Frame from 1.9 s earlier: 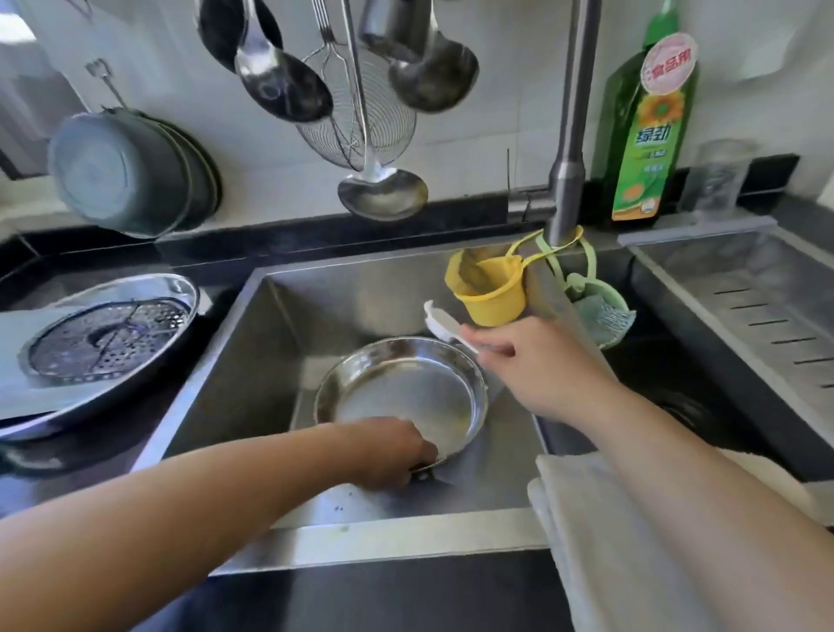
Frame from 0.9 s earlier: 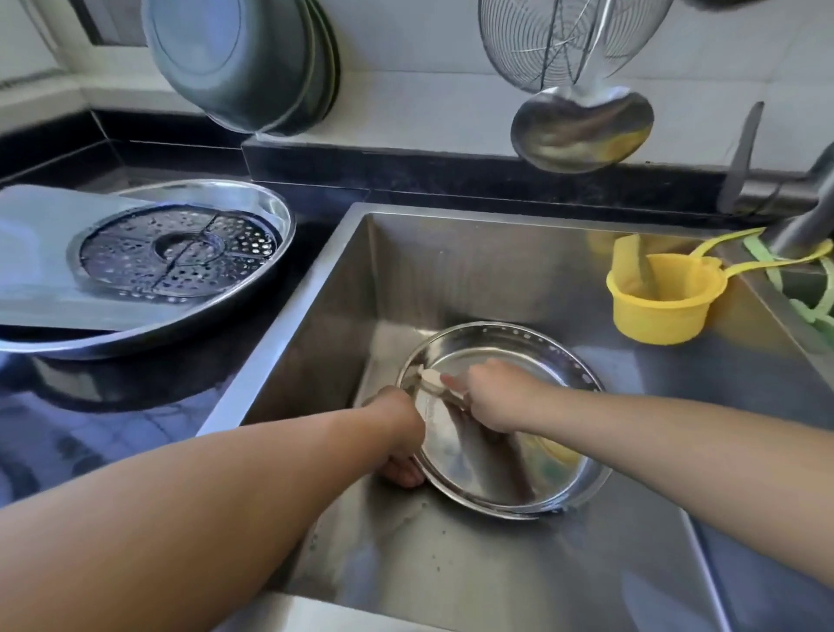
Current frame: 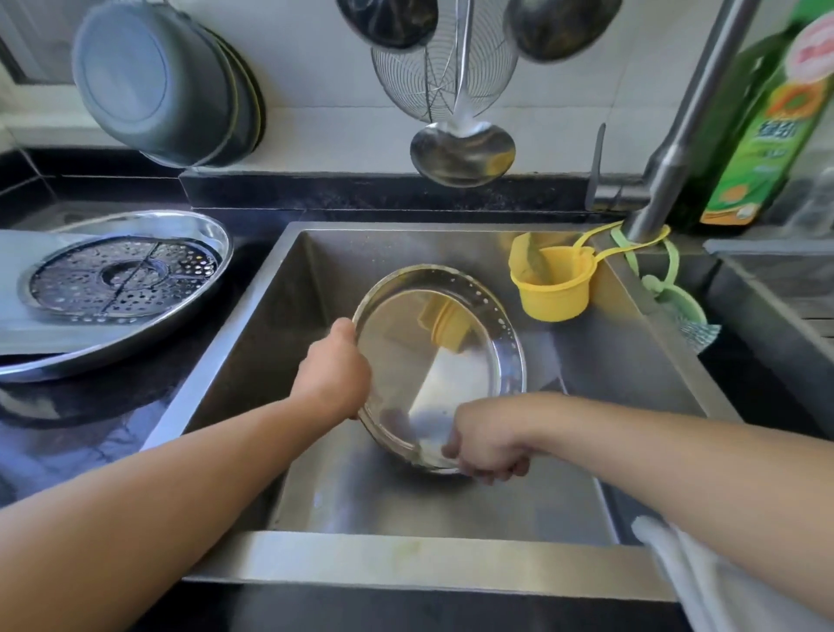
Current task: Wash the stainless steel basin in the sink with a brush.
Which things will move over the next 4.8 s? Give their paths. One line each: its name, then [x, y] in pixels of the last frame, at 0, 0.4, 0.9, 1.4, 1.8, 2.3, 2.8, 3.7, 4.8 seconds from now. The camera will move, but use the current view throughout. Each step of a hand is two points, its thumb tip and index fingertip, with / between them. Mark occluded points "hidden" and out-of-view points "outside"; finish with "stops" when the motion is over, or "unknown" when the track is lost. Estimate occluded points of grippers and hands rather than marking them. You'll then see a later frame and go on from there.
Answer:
round stainless steel basin: [437, 367] [439, 363] [424, 369] [417, 378] [411, 376] [407, 380] [410, 379] [414, 379] [416, 376]
white dish brush: [446, 460] [420, 444] [462, 451] [494, 421] [470, 464] [485, 437] [510, 420] [501, 378] [508, 396]
left hand: [347, 354]/[360, 350] [351, 331]/[360, 346] [342, 323]/[353, 342] [336, 331]/[352, 340] [334, 330]/[347, 337] [330, 335]/[346, 339] [334, 332]/[354, 336] [341, 328]/[361, 334] [344, 331]/[362, 334]
right hand: [481, 465]/[469, 471] [437, 451]/[422, 457] [498, 446]/[467, 452] [523, 419]/[506, 411] [498, 464]/[461, 453] [517, 433]/[491, 429] [539, 421]/[553, 431] [532, 386]/[528, 385] [553, 406]/[552, 415]

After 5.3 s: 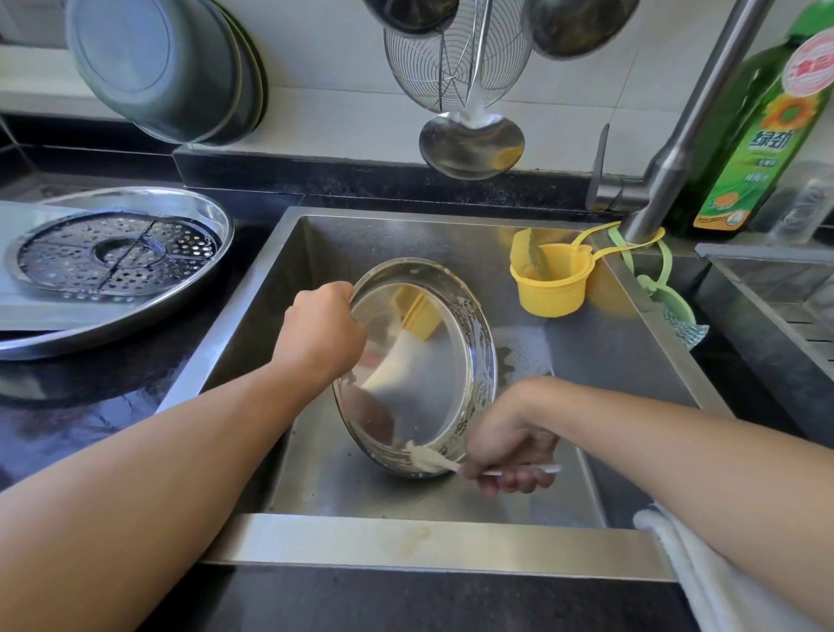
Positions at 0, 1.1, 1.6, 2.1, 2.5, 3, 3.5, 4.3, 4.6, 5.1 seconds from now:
round stainless steel basin: [414, 366] [400, 376] [400, 380] [400, 395] [414, 406] [433, 404] [435, 414] [443, 420] [440, 426] [427, 414]
white dish brush: hidden hidden [517, 443] [508, 386] [496, 339] [469, 310] [406, 313] [404, 343] [392, 369] [375, 391]
left hand: [344, 319]/[359, 321] [323, 334]/[329, 333] [327, 333]/[334, 333] [327, 338]/[326, 331] [343, 333]/[348, 337] [365, 321]/[376, 321] [366, 327]/[375, 322] [378, 296]/[388, 329] [397, 332]/[396, 352] [365, 328]/[369, 342]

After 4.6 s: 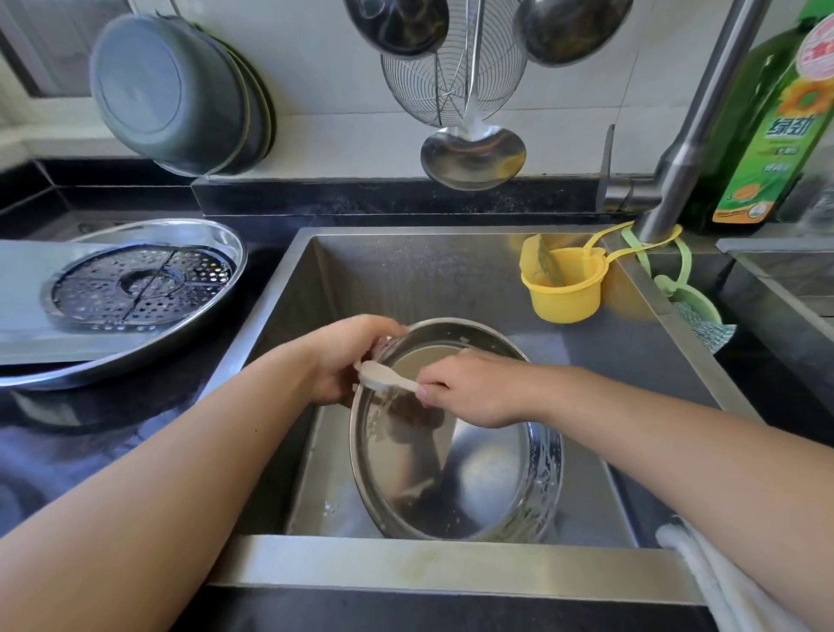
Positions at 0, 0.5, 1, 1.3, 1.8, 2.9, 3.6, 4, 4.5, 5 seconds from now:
round stainless steel basin: [455, 439] [442, 427] [430, 408] [430, 409] [422, 402] [448, 423] [449, 444] [450, 455] [454, 447] [490, 461]
white dish brush: [404, 383] [387, 407] [418, 496] [419, 502] [498, 411] [411, 447] [512, 394] [502, 367] [506, 386] [455, 372]
left hand: [407, 345]/[407, 366] [377, 343]/[381, 356] [360, 346]/[370, 352] [356, 347]/[368, 353] [350, 338]/[357, 345] [400, 331]/[417, 344] [368, 377]/[387, 372] [370, 389]/[378, 384] [373, 377]/[389, 377] [392, 420]/[389, 433]
right hand: [417, 387]/[442, 408] [401, 406]/[445, 420] [434, 478]/[446, 485] [441, 490]/[455, 495] [523, 407]/[540, 411] [427, 440]/[451, 461] [550, 382]/[539, 369] [542, 357]/[529, 346] [538, 365]/[526, 355] [484, 354]/[486, 348]

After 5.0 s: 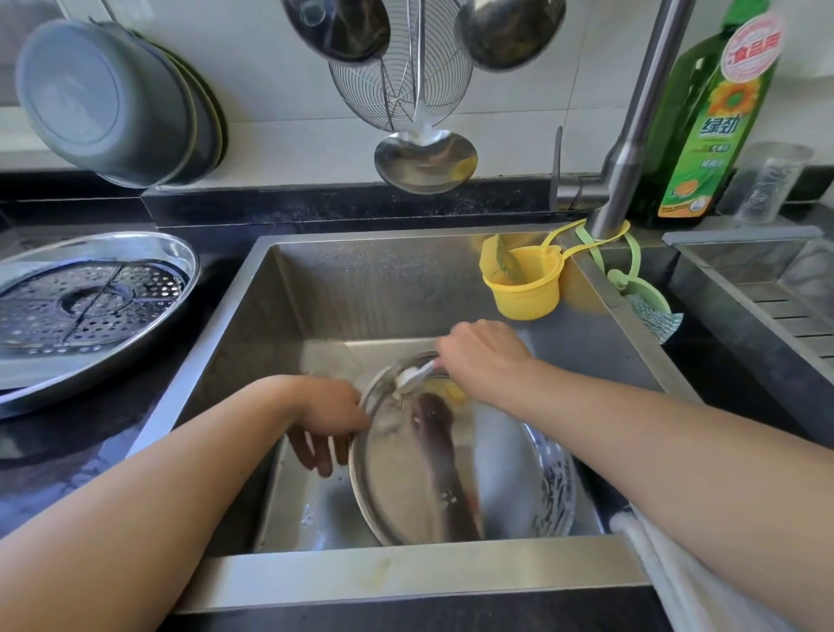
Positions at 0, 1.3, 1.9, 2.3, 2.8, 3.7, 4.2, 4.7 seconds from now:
round stainless steel basin: [460, 460] [428, 446] [412, 373] [407, 373] [392, 372] [385, 374] [388, 372] [395, 377]
white dish brush: [422, 374] [443, 491] [409, 426] [482, 360] [468, 328] [476, 432] [443, 448] [462, 420]
left hand: [361, 427]/[359, 439] [338, 427]/[325, 447] [326, 347]/[332, 346] [320, 334]/[335, 333] [310, 324]/[324, 324] [306, 330]/[320, 316] [309, 330]/[321, 319] [317, 333]/[341, 317]
right hand: [450, 354]/[452, 349] [473, 476]/[454, 490] [412, 439]/[381, 426] [510, 365]/[501, 354] [505, 342]/[495, 335] [501, 438]/[504, 451] [475, 463]/[490, 478] [513, 424]/[527, 442]

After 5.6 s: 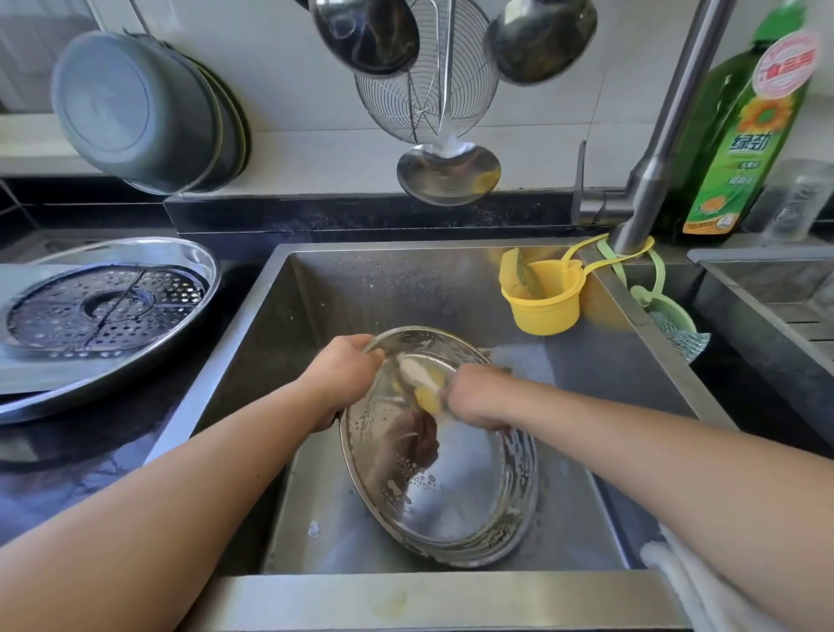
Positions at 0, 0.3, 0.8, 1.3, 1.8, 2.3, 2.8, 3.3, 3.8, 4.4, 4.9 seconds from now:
round stainless steel basin: [438, 447] [446, 447] [442, 431] [448, 422] [437, 422] [427, 419] [423, 412] [437, 403] [433, 400] [429, 387] [432, 377]
white dish brush: [430, 382] [437, 374] [409, 387] [443, 351] [423, 373] [427, 439] [425, 450] [392, 387] [484, 358] [473, 343] [473, 335]
left hand: [375, 351]/[390, 364] [383, 349]/[397, 362] [374, 337]/[391, 352] [372, 334]/[385, 352] [370, 332]/[382, 350] [369, 327]/[376, 353] [358, 324]/[364, 349] [366, 315]/[375, 341] [368, 316]/[385, 332] [359, 307]/[375, 330] [359, 297]/[382, 309]
right hand: [448, 395]/[458, 409] [466, 396]/[462, 399] [421, 391]/[429, 414] [451, 359]/[466, 377] [447, 388]/[443, 403] [436, 431]/[473, 441] [440, 442]/[477, 459] [402, 387]/[437, 421] [505, 380]/[504, 399] [479, 364]/[479, 392] [474, 357]/[471, 376]

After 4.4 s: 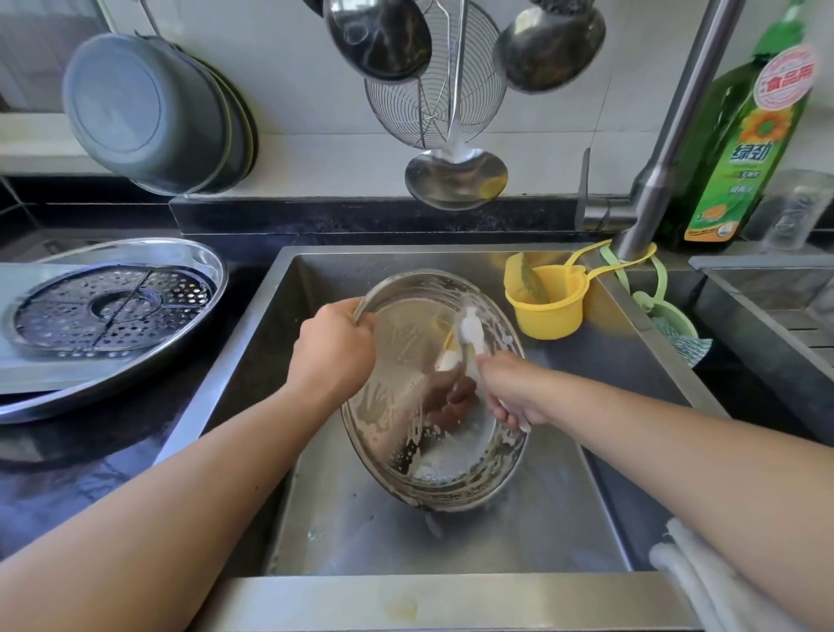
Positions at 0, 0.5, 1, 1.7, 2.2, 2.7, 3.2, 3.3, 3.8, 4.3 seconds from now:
round stainless steel basin: [435, 390] [439, 380] [435, 374] [425, 373] [421, 385] [418, 414] [436, 450] [438, 450] [406, 465] [432, 454]
white dish brush: [478, 347] [478, 338] [480, 348] [437, 368] [415, 394] [464, 417] [495, 424] [507, 426] [464, 386] [465, 482]
left hand: [366, 310]/[382, 332] [367, 299]/[390, 312] [358, 303]/[381, 315] [342, 318]/[369, 331] [340, 325]/[364, 336] [336, 361]/[325, 353] [335, 422]/[341, 400] [343, 442]/[348, 436] [396, 449]/[387, 459] [342, 483]/[330, 499]
right hand: [484, 367]/[484, 395] [479, 360]/[477, 379] [491, 362]/[480, 372] [449, 379]/[449, 398] [428, 398]/[451, 431] [488, 418]/[507, 441] [542, 423]/[556, 447] [547, 418]/[561, 442] [502, 405]/[505, 410] [504, 486]/[516, 495]

